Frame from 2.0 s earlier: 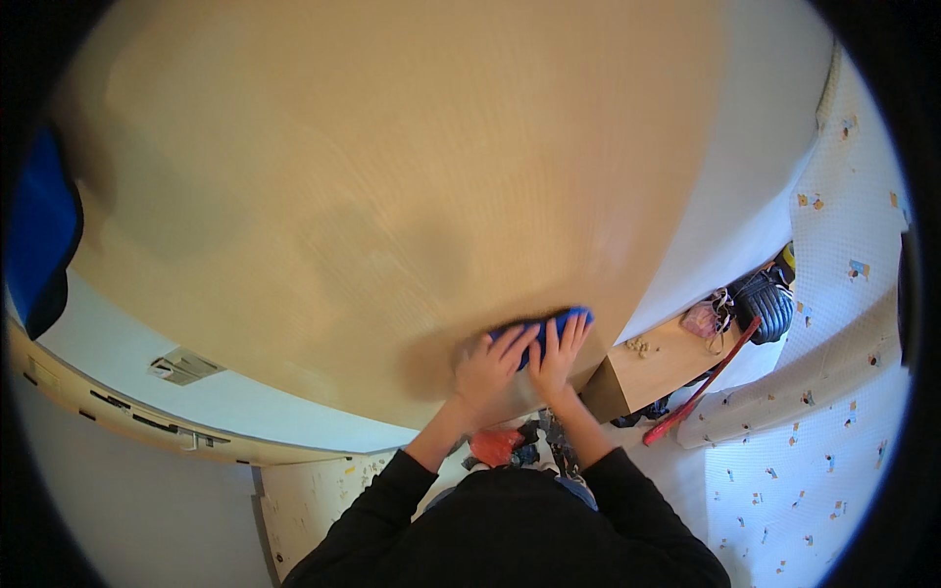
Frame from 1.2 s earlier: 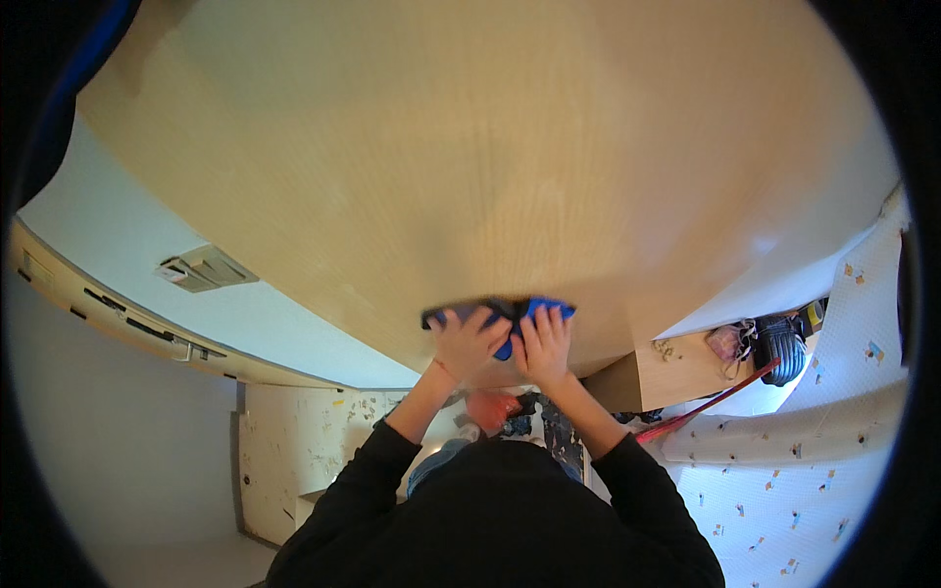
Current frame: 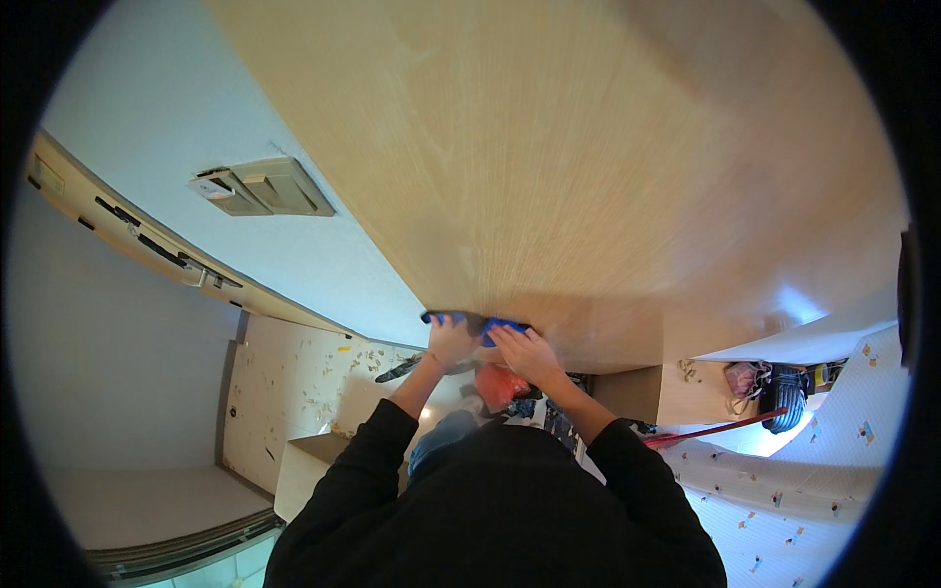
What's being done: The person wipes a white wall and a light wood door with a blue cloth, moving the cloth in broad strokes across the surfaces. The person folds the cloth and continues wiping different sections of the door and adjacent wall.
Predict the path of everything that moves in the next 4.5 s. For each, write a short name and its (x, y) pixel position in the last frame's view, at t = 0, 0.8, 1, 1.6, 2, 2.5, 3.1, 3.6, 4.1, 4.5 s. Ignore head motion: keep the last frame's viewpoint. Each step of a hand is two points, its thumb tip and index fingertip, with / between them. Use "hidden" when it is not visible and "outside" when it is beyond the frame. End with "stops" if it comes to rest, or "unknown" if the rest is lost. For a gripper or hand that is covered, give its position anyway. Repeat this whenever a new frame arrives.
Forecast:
blue cloth with black trim: (482, 328) (545, 341) (553, 340) (590, 330) (679, 280) (643, 327) (697, 334) (581, 359) (548, 322) (649, 278)
left hand: (481, 338)/(472, 324) (532, 354)/(536, 338) (537, 354)/(546, 339) (574, 338)/(585, 324) (660, 304)/(681, 279) (623, 335)/(640, 319) (680, 345)/(706, 340) (569, 368)/(586, 358) (521, 326)/(538, 317) (633, 254)/(684, 231)
right hand: (504, 350)/(493, 330) (551, 360)/(551, 341) (561, 367)/(564, 346) (591, 339)/(601, 330) (684, 300)/(706, 278) (646, 334)/(656, 325) (700, 338)/(726, 339) (571, 362)/(590, 356) (570, 343)/(603, 326) (696, 246)/(719, 247)

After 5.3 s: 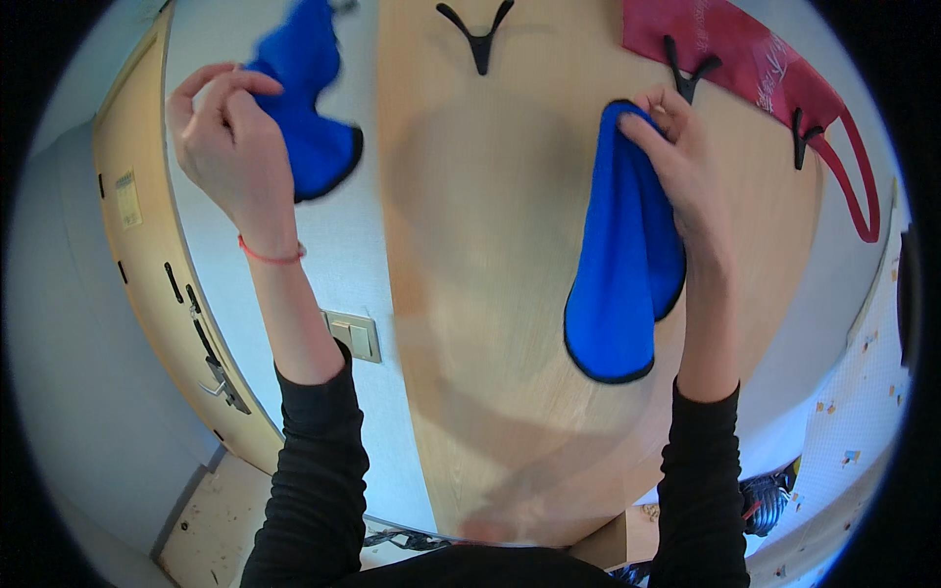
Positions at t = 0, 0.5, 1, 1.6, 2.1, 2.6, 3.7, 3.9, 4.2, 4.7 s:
blue cloth with black trim: (623, 250) (548, 173) (515, 83) (415, 104) stops
blue cloth with black trim: (306, 103) (428, 257) (415, 114) (417, 292) (483, 432) (514, 403) (482, 444) (495, 392) (491, 412) (492, 362)
left hand: (241, 95)/(274, 83) (481, 150)/(476, 156) (414, 22)/(418, 12) (357, 203)/(374, 192) (468, 401)/(480, 366) (478, 384)/(467, 366) (486, 452)/(480, 430) (491, 408)/(485, 380) (494, 422)/(488, 403) (490, 379)/(482, 348)
right hand: (620, 117)/(625, 117) (508, 61)/(518, 50) (549, 6)/outside (531, 275)/(533, 265) (508, 401)/(506, 397) (550, 362)/(556, 354) (495, 451)/(490, 432) (516, 404)/(527, 378) (501, 419)/(501, 396) (511, 378)/(511, 349)

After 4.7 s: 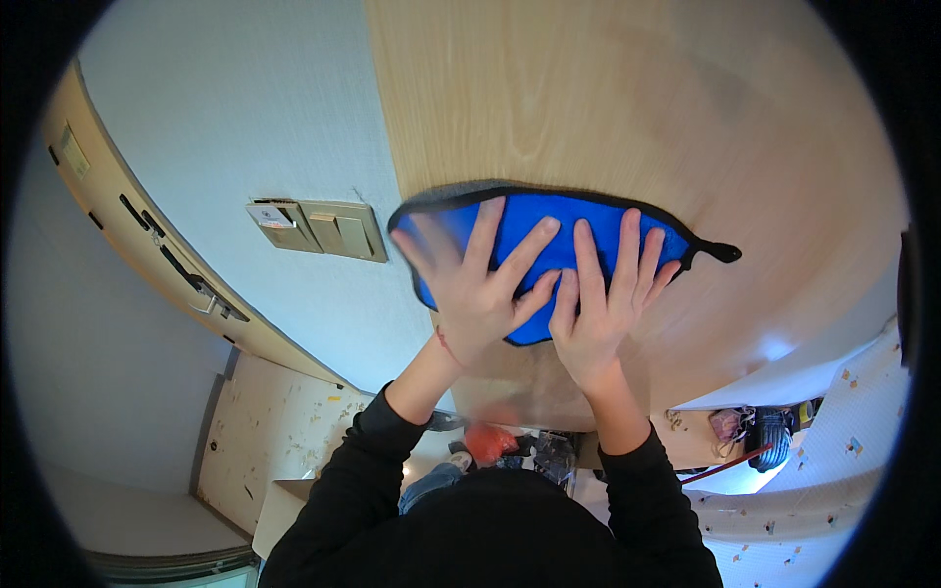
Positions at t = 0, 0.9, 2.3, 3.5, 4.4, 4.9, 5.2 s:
blue cloth with black trim: (541, 253) (534, 350) (691, 250) (733, 310) (643, 380) (576, 404) (574, 378)
left hand: (538, 278)/(530, 236) (534, 357)/(529, 337) (692, 277)/(712, 239) (724, 334)/(743, 305) (623, 390)/(636, 372) (562, 409)/(574, 397) (569, 378)/(563, 371)
right hand: (568, 280)/(572, 242) (548, 355)/(549, 337) (717, 276)/(734, 241) (744, 324)/(764, 303) (649, 386)/(663, 373) (583, 419)/(593, 401) (582, 391)/(589, 375)

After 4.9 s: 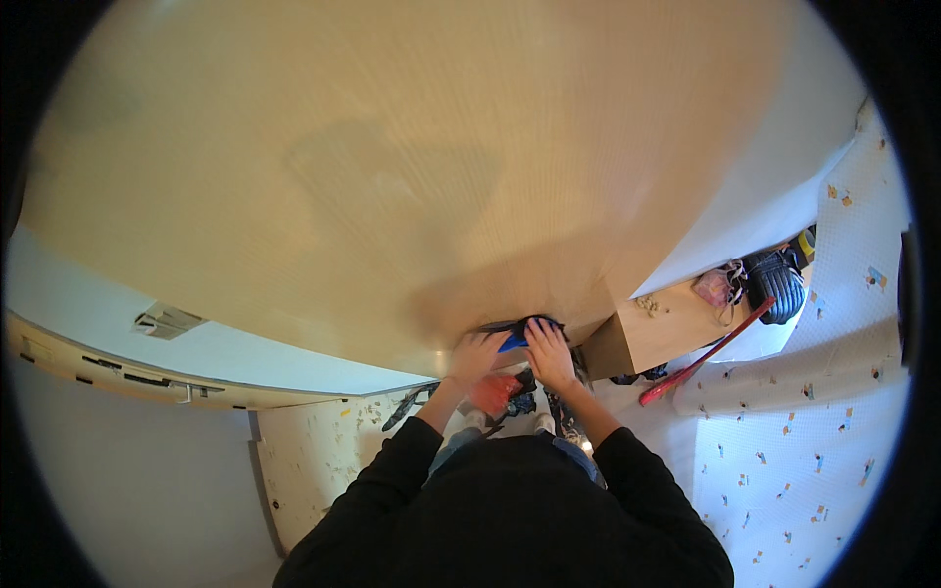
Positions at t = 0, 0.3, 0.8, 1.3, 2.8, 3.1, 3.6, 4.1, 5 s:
blue cloth with black trim: (513, 337) (479, 318) (452, 347) (428, 343) (263, 274) (314, 334) (316, 349) (301, 326) (306, 358)
left hand: (501, 348)/(508, 330) (475, 320)/(465, 315) (444, 358)/(438, 355) (427, 349)/(412, 336) (275, 287)/(250, 270) (327, 339)/(312, 331) (321, 346)/(308, 336) (310, 325)/(293, 317) (317, 359)/(297, 350)
right hand: (527, 349)/(528, 327) (494, 328)/(491, 309) (481, 357)/(468, 342) (449, 357)/(435, 337) (259, 291)/(246, 267) (323, 352)/(304, 339) (327, 356)/(313, 343) (305, 337)/(296, 325) (322, 364)/(301, 352)

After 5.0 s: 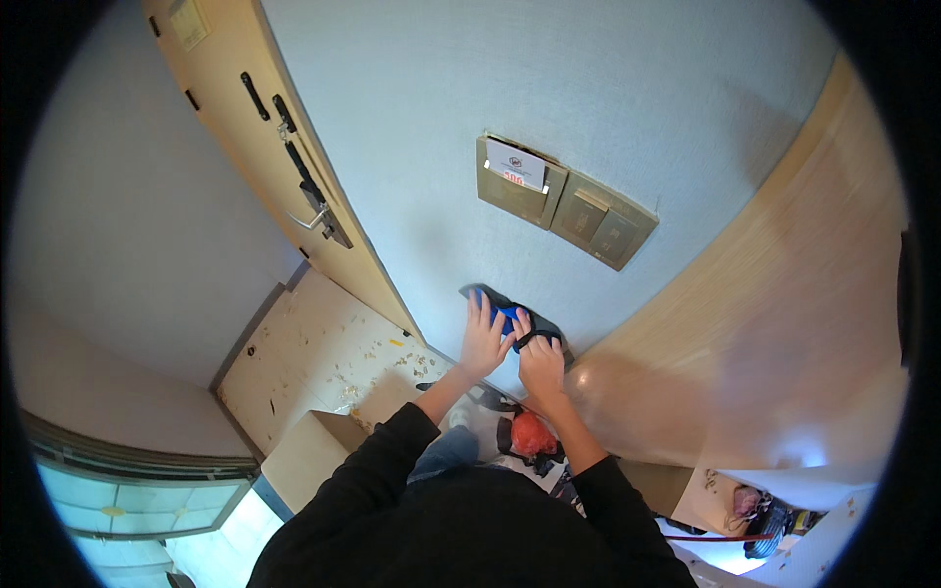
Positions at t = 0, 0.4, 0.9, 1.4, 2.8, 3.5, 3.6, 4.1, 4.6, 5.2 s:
blue cloth with black trim: (512, 322) (526, 283) (426, 143) (428, 224) (431, 280) (464, 316) (473, 312) (492, 335) (544, 331) (458, 309)
left hand: (517, 330)/(504, 305) (530, 284)/(527, 266) (436, 150)/(427, 118) (444, 235)/(436, 206) (434, 294)/(427, 276) (455, 321)/(456, 305) (461, 319)/(465, 303) (481, 332)/(489, 321) (537, 334)/(564, 323) (449, 313)/(456, 304)
right hand: (526, 343)/(521, 316) (535, 293)/(537, 277) (440, 157)/(434, 126) (436, 229)/(428, 210) (443, 295)/(433, 273) (481, 338)/(474, 315) (488, 335)/(483, 314) (504, 352)/(503, 334) (556, 340)/(578, 335) (462, 331)/(465, 313)

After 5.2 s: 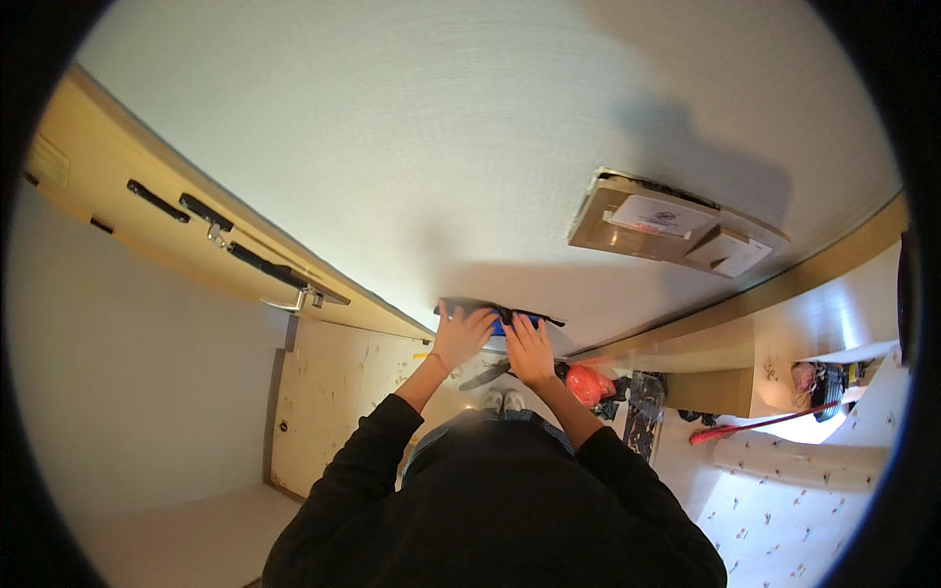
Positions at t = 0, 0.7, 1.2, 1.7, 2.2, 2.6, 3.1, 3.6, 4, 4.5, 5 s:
blue cloth with black trim: (497, 320) (466, 298) (355, 225) (306, 236) (357, 276) (357, 255) (385, 288) (389, 303) (320, 278) (261, 257) (265, 252)
left hand: (488, 328)/(491, 316) (481, 307)/(465, 295) (397, 223)/(330, 213) (336, 232)/(279, 237) (367, 276)/(331, 266) (366, 263)/(350, 249) (391, 307)/(380, 284) (391, 322)/(381, 300) (335, 305)/(312, 281) (273, 261)/(246, 245) (283, 255)/(250, 237)
right hand: (511, 342)/(507, 323) (476, 322)/(458, 299) (377, 260)/(345, 231) (335, 265)/(306, 232) (365, 299)/(348, 273) (366, 280)/(357, 258) (395, 313)/(382, 291) (397, 322)/(388, 298) (334, 304)/(324, 282) (268, 276)/(251, 255) (272, 276)/(259, 249)

